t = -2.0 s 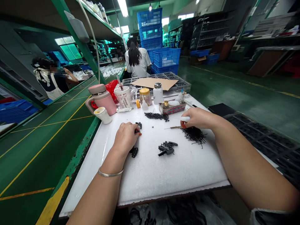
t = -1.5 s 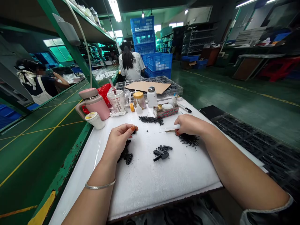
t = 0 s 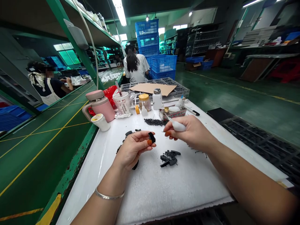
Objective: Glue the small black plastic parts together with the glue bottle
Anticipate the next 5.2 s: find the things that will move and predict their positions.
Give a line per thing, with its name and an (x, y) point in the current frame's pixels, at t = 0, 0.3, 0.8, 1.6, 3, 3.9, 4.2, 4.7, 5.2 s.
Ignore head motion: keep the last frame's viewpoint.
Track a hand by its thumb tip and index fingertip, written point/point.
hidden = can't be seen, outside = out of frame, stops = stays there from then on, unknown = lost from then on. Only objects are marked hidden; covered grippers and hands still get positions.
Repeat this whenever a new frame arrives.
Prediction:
small white glue bottle: (178, 126) (170, 137) (166, 139) (175, 120) (175, 121) (164, 131) (166, 133) (182, 116) (182, 117)
black plastic body part: (152, 137) (154, 139) (156, 141) (154, 136) (156, 140) (155, 140) (158, 144) hidden hidden
left hand: (155, 140)/(154, 134) (156, 142)/(156, 136) (159, 144)/(158, 140) (156, 139)/(154, 137) (158, 144)/(158, 141) (156, 143)/(156, 139) (158, 142)/(155, 133) (142, 130)/(139, 127) (154, 134)/(157, 138)
right hand: (169, 133)/(166, 134) (163, 142)/(160, 140) (161, 143)/(160, 143) (171, 118)/(165, 117) (171, 122)/(172, 122) (157, 135)/(158, 138) (159, 142)/(158, 139) (172, 122)/(173, 118) (171, 121)/(173, 122)

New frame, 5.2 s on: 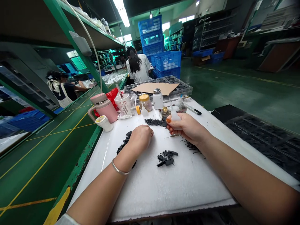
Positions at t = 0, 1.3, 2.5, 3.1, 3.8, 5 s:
small white glue bottle: (175, 117) (168, 128) (166, 131) (166, 130) (166, 130) (165, 132)
left hand: (152, 134)/(154, 138) (149, 133)/(147, 135) (148, 135)/(148, 135) (148, 134)/(148, 134) (148, 134)/(146, 135) (149, 138)/(146, 137)
right hand: (164, 122)/(167, 123) (154, 135)/(159, 139) (152, 138)/(157, 142) (152, 138)/(158, 141) (152, 137)/(158, 141) (150, 140)/(158, 143)

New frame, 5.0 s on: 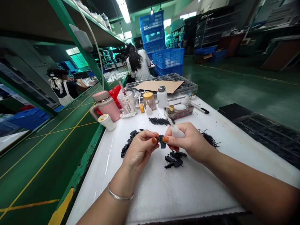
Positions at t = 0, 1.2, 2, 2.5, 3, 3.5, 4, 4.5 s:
small white glue bottle: (177, 132) (177, 150) (177, 136) (177, 134) (176, 141) (175, 134) (175, 133) (176, 131)
black plastic body part: (162, 141) (162, 156) (162, 147) (163, 146) (161, 146) (162, 145) (162, 141) (163, 142)
tiny black plastic piece: (158, 138) hidden hidden (158, 143) (157, 144) (158, 141) stops
left hand: (160, 138)/(154, 137) (160, 155)/(166, 136) (157, 143)/(162, 132) (160, 141)/(160, 133) (160, 145)/(156, 143) (160, 142)/(155, 142) (159, 138)/(156, 138) (160, 138)/(156, 138)
right hand: (161, 141)/(168, 144) (168, 158)/(170, 160) (164, 148)/(168, 149) (163, 145)/(170, 147) (165, 146)/(172, 152) (161, 144)/(169, 147) (162, 141)/(168, 145) (162, 141)/(169, 143)

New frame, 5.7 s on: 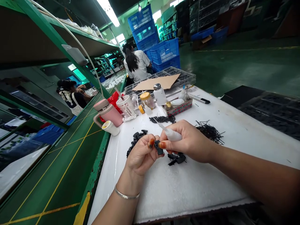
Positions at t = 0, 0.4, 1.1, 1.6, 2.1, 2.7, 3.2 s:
small white glue bottle: (172, 135) (172, 137) (173, 133) (172, 132) (171, 134) (175, 141) (175, 125)
black plastic body part: (158, 148) (159, 149) (160, 145) (159, 144) (160, 144) (177, 154) (174, 151)
left hand: (157, 144)/(153, 145) (157, 144)/(153, 146) (155, 139)/(152, 141) (154, 138)/(153, 140) (157, 139)/(155, 141) (132, 129)/(131, 129) (104, 127)/(106, 128)
right hand: (159, 151)/(165, 151) (161, 149)/(166, 153) (158, 146)/(167, 147) (157, 145)/(166, 145) (160, 145)/(166, 146) (174, 152)/(179, 152) (169, 133)/(176, 134)

